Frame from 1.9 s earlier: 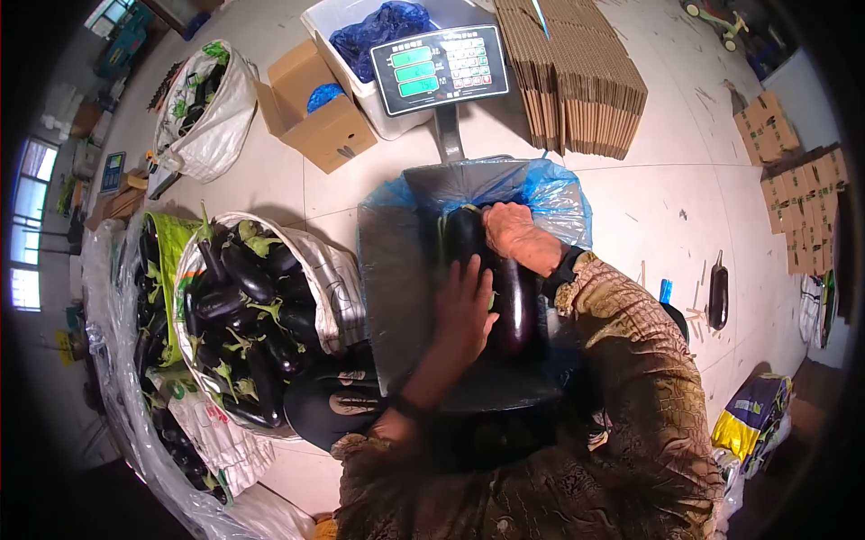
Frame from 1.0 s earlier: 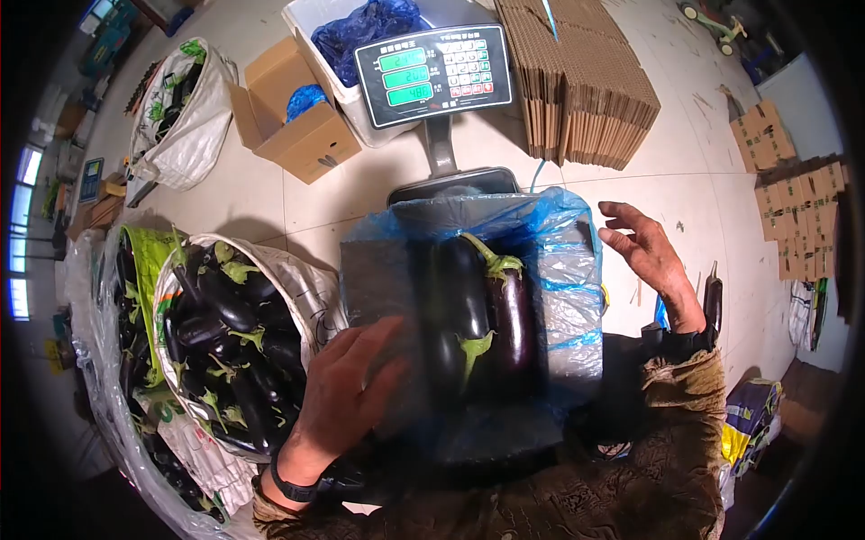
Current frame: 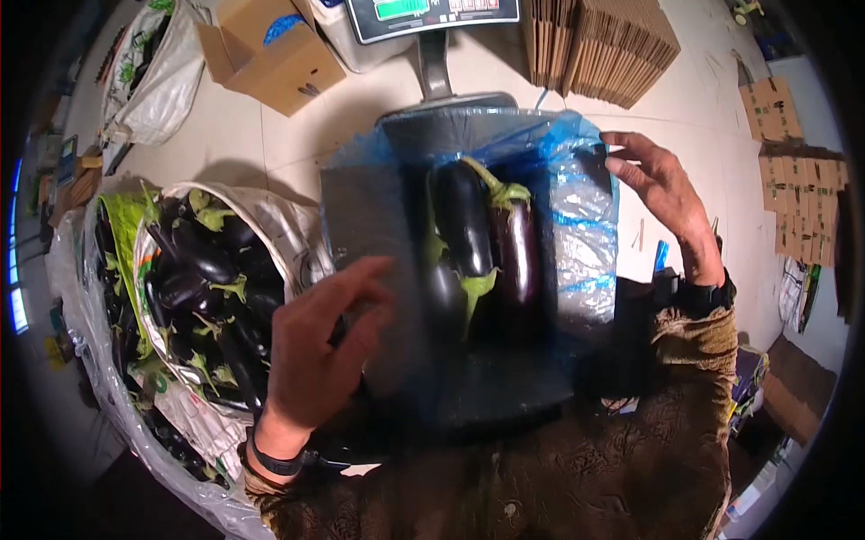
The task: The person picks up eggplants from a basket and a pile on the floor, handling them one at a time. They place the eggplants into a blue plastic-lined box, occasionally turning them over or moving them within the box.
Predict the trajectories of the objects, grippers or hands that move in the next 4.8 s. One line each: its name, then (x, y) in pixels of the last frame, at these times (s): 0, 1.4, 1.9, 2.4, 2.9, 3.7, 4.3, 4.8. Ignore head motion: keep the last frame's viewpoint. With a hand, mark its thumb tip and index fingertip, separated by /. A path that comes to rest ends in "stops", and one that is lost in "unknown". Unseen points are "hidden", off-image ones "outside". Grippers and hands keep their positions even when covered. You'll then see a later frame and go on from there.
dark eggplant with green stem: (461, 223) (461, 223) (465, 213) (458, 221) (404, 380) (256, 355) (282, 357) (228, 359)
plump glossy dark eggplant: (441, 297) (441, 297) (441, 297) (441, 297) (446, 298) (455, 300) (455, 311) (230, 330)
left hand: (378, 320)/(384, 268) (412, 321)/(423, 267) (337, 379)/(326, 308) (395, 439)/(392, 414) (395, 418)/(326, 402) (277, 374)/(245, 361) (293, 373)/(261, 361) (258, 384)/(174, 332)
right hand: (611, 167)/(606, 145) (551, 240)/(536, 204) (484, 314)/(464, 300) (478, 313)/(460, 299) (564, 472)/(572, 403) (437, 294)/(455, 255) (451, 314)/(457, 249) (213, 368)/(193, 290)

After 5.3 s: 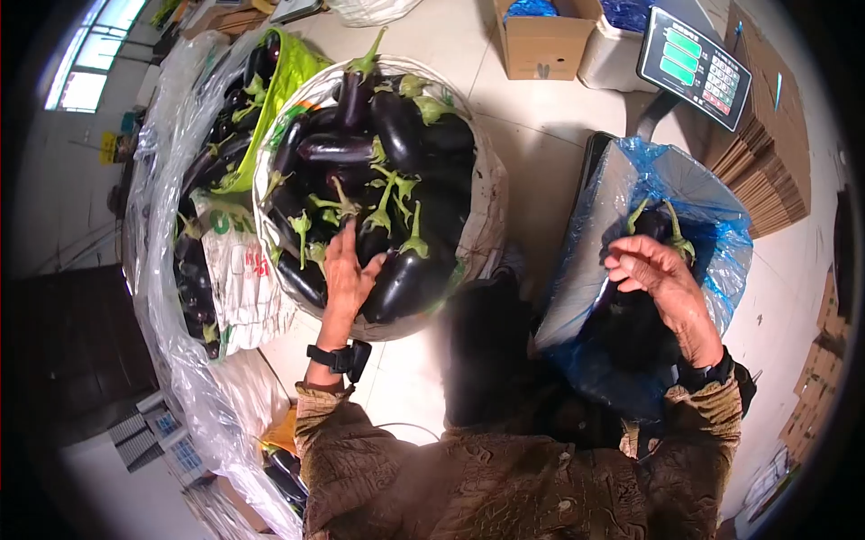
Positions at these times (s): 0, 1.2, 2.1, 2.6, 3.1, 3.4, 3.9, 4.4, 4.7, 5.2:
small dark eggplant: (397, 131) (274, 112) (326, 177) (326, 177) (326, 177) (326, 177) (326, 177) hidden hidden hidden
long dark eggplant: hidden hidden (386, 81) (661, 254) (722, 362) (644, 333) (626, 307) (621, 299) (641, 309) (649, 312)
thick black eggplant: hidden hidden hidden hidden hidden hidden (434, 169) (399, 160) (385, 181) (533, 171)
left hand: (378, 259)/(351, 217) (292, 139)/(255, 104) (335, 66)/(323, 56) (614, 123)/(609, 115) (658, 194)/(661, 180) (420, 172)/(416, 150) (413, 142)/(400, 151) (333, 136)/(328, 134) (318, 154)/(315, 152) (390, 118)/(383, 95)
right hand: (624, 259)/(613, 249) (625, 277)/(617, 270) (638, 269)/(630, 261) (688, 284)/(671, 267) (671, 350)/(655, 279) (642, 351)/(628, 325) (623, 326)/(612, 308) (594, 319)/(620, 280) (599, 324)/(628, 286) (594, 341)/(632, 292)

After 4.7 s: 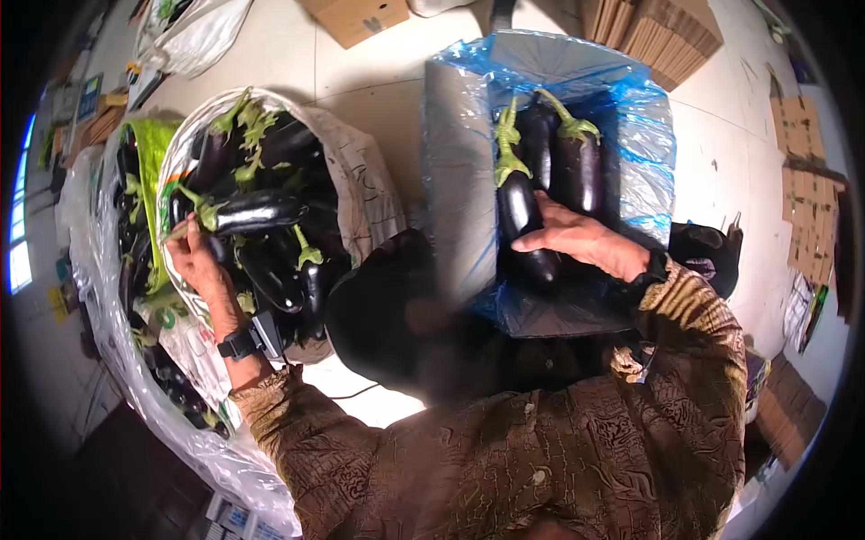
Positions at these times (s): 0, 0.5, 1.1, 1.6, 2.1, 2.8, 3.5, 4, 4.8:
long dark eggplant: (524, 223) (537, 222) (590, 240) (590, 240) (590, 240) (590, 240) (590, 240) (590, 240) (571, 229)
thick black eggplant: (257, 212) (299, 154) (551, 142) (541, 169) (551, 130) (536, 147) (535, 142) (534, 139) (539, 149)
left hand: (191, 222)/(189, 222) (144, 213)/(141, 192) (555, 234)/(573, 235) (550, 167)/(573, 165) (565, 138)/(603, 131) (558, 172)/(575, 169) (537, 208)/(574, 172) (539, 213)/(578, 173) (530, 150)/(534, 122)
right hand: (511, 248)/(534, 192) (520, 263)/(540, 197) (548, 276)/(544, 268) (548, 278)/(541, 241) (557, 291)/(548, 255) (556, 293)/(546, 256) (556, 284)/(549, 256) (561, 138)/(565, 113) (579, 143)/(577, 110)

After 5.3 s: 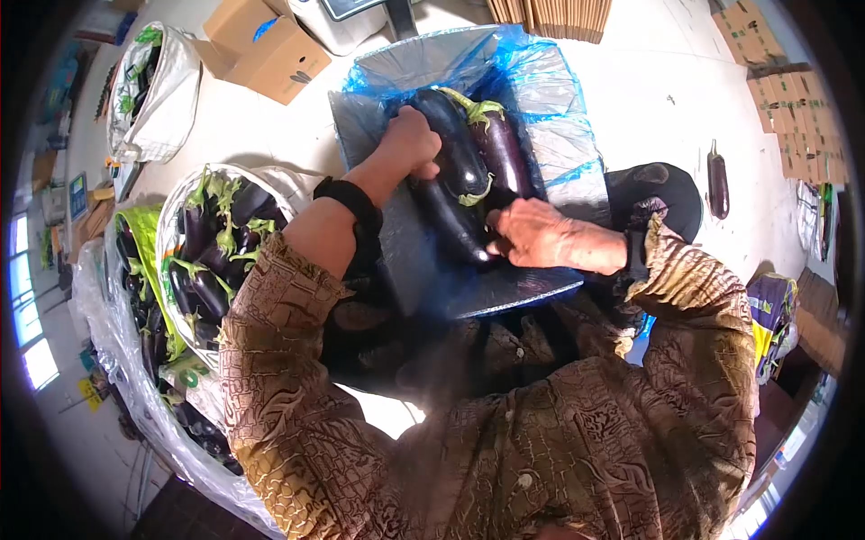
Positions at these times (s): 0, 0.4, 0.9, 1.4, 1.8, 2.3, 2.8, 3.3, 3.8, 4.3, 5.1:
long dark eggplant: (451, 223) (453, 223) (455, 223) (454, 219) (448, 214) (449, 220) (448, 216) (438, 203) stops
left hand: (429, 152)/(413, 130) (418, 131)/(410, 137) (417, 137)/(414, 138) (418, 149)/(407, 146) (414, 126)/(395, 130) (418, 138)/(403, 132) (431, 160)/(406, 146) (420, 140)/(405, 114) (395, 123)/(398, 88) (373, 97)/(378, 69) (433, 208)/(454, 175)
right hand: (494, 246)/(505, 230) (474, 246)/(482, 230) (436, 119)/(442, 93) (423, 116)/(438, 89) (419, 129)/(432, 96) (427, 127)/(431, 94) (432, 132)/(435, 96) (500, 111)/(491, 71) (592, 78)/(586, 56) (593, 96)/(586, 61) (522, 122)/(518, 102)

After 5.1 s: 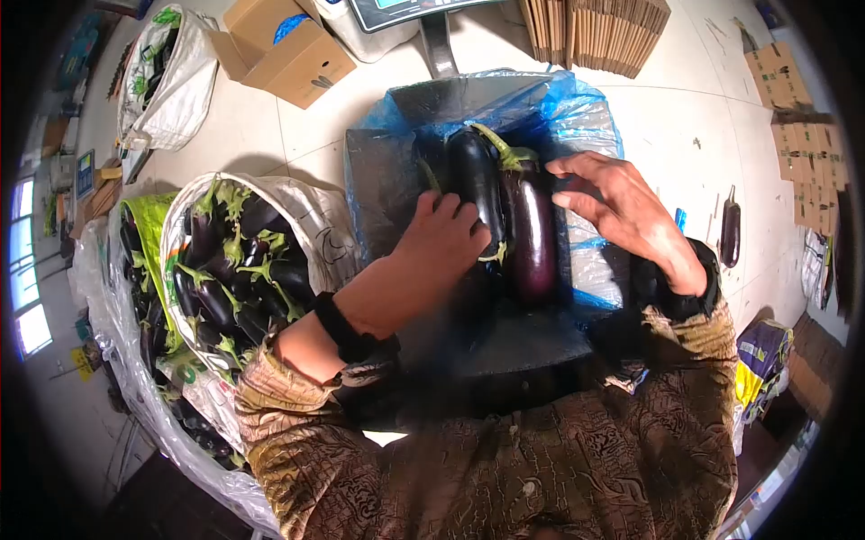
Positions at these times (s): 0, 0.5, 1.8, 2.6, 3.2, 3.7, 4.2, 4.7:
thick black eggplant: (476, 189) (475, 195) (501, 209) (460, 192) (494, 300) (337, 250) (347, 267) (485, 258)
left hand: (456, 262)/(480, 232) (426, 333)/(439, 289) (281, 296)/(261, 293) (305, 307)/(298, 262) (469, 305)/(529, 288) (372, 324)/(336, 244) (371, 322)/(350, 258) (438, 297)/(428, 257)
right hand: (563, 198)/(560, 170) (496, 188)/(498, 160) (496, 189)/(487, 146) (458, 208)/(470, 160) (552, 329)/(486, 262) (551, 234)/(536, 210) (506, 225)/(504, 198) (474, 268)/(476, 227)

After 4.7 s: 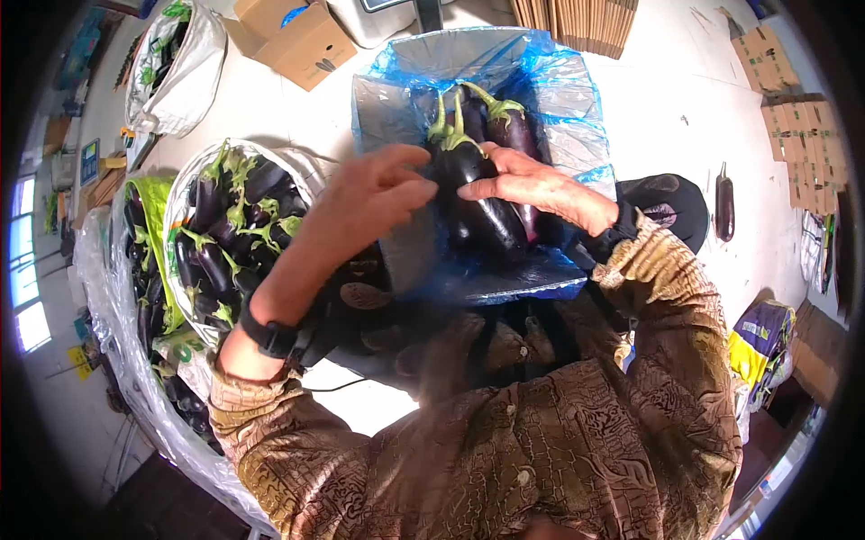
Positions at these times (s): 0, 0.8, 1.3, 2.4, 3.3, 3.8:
thick black eggplant: (477, 197) (471, 203) (471, 197) (467, 191) (536, 164) (528, 137)
dark purple long-stemmed eggplant: hidden (173, 228) (185, 212) (255, 176) (462, 207) (464, 199)
left hand: (430, 196)/(422, 174) (275, 269)/(273, 257) (211, 213)/(181, 203) (175, 200)/(158, 163) (475, 162)/(447, 139) (454, 139)/(447, 111)
right hand: (465, 192)/(468, 166) (447, 209)/(456, 152) (447, 208)/(458, 150) (461, 199)/(473, 134) (531, 172)/(548, 92) (527, 161)/(543, 80)

